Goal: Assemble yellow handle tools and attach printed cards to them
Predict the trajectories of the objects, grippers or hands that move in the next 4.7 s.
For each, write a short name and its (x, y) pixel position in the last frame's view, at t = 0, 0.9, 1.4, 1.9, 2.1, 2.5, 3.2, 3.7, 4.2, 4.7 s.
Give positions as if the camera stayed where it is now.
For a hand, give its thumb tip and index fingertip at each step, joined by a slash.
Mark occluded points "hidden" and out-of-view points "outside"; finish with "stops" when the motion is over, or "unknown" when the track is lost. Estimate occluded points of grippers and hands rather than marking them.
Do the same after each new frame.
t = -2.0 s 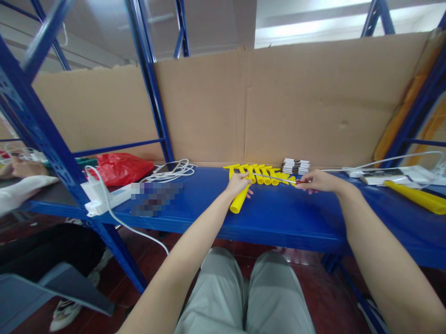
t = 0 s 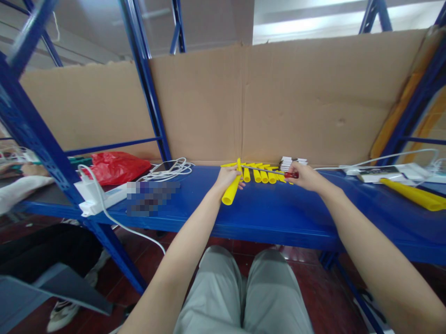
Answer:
right hand: (285, 178)/(290, 174) (286, 180)/(290, 178) (285, 183)/(291, 181) (284, 181)/(289, 184) (286, 182)/(292, 179) (282, 184)/(290, 188) (283, 183)/(289, 182) (282, 181)/(288, 186) (282, 184)/(290, 185) (284, 184)/(290, 181)

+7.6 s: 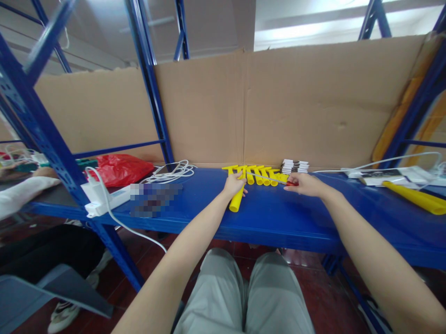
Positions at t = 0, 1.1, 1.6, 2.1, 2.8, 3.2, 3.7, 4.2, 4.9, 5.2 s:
red-handled screwdriver: (286, 183) (287, 184) (287, 182) (292, 185) (293, 188) stops
right hand: (283, 187)/(290, 186) (286, 188)/(289, 191) (289, 186)/(289, 188) (293, 188)/(293, 189) (295, 191)/(297, 192) (295, 191)/(298, 196) (293, 191)/(297, 195) (295, 189)/(296, 190) (297, 187)/(299, 187) (301, 187)/(301, 187)

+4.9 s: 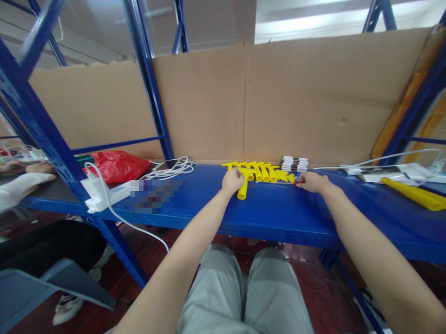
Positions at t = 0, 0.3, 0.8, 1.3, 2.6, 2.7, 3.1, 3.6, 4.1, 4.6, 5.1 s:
black and white printed card: hidden hidden hidden hidden (291, 159) (291, 159) (291, 159) (296, 143) (294, 147) (295, 143) (292, 146)
left hand: (239, 176)/(241, 176) (238, 176)/(241, 176) (238, 177)/(240, 176) (237, 175)/(239, 174) (234, 169)/(238, 168) (234, 170)/(238, 168) (236, 170)/(240, 169) (233, 170)/(237, 168) stops

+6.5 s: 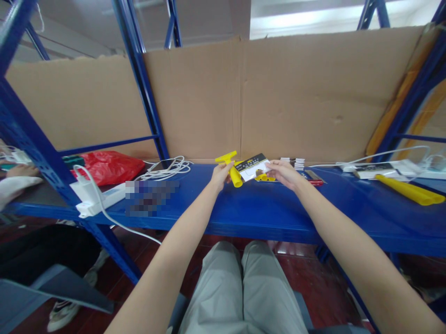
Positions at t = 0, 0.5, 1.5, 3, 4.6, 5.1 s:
yellow T-shaped handle tool: (232, 171) (226, 168) (250, 182) (261, 187) (275, 184) (417, 168)
black and white printed card: (252, 167) (244, 175) (244, 171) (247, 169) (250, 164) (372, 147)
left hand: (235, 159)/(234, 166) (231, 157)/(232, 162) (232, 162)/(233, 164) (242, 172)/(242, 166) (233, 163)/(225, 159) (232, 168)/(227, 161)
right hand: (262, 164)/(266, 166) (254, 171)/(257, 171) (253, 169)/(260, 172) (258, 167)/(259, 169) (260, 178)/(253, 170) (381, 160)/(373, 157)

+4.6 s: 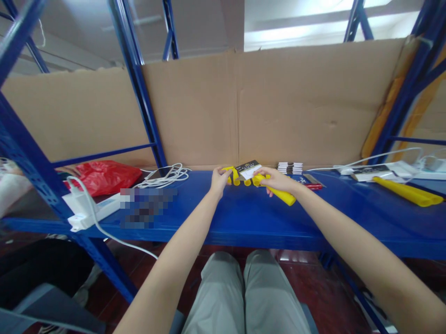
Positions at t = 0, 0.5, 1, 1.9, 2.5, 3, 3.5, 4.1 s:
yellow T-shaped handle tool: (275, 190) (413, 170) (387, 192) (403, 188) (405, 189) (408, 191) stops
black and white printed card: (249, 170) (368, 150) (361, 171) stops
left hand: (231, 170)/(224, 165) (230, 174)/(225, 168) (233, 176)/(229, 169) (233, 177)/(230, 170) (233, 178)/(230, 171) (225, 182)/(228, 176) (226, 189)/(231, 179) (221, 184)/(219, 179)
right hand: (260, 184)/(252, 175) (377, 163)/(369, 160) (369, 181)/(364, 175) (367, 178)/(387, 179) (374, 179)/(397, 181) (380, 159)/(381, 156) (311, 167)/(307, 164) (306, 174)/(303, 172)

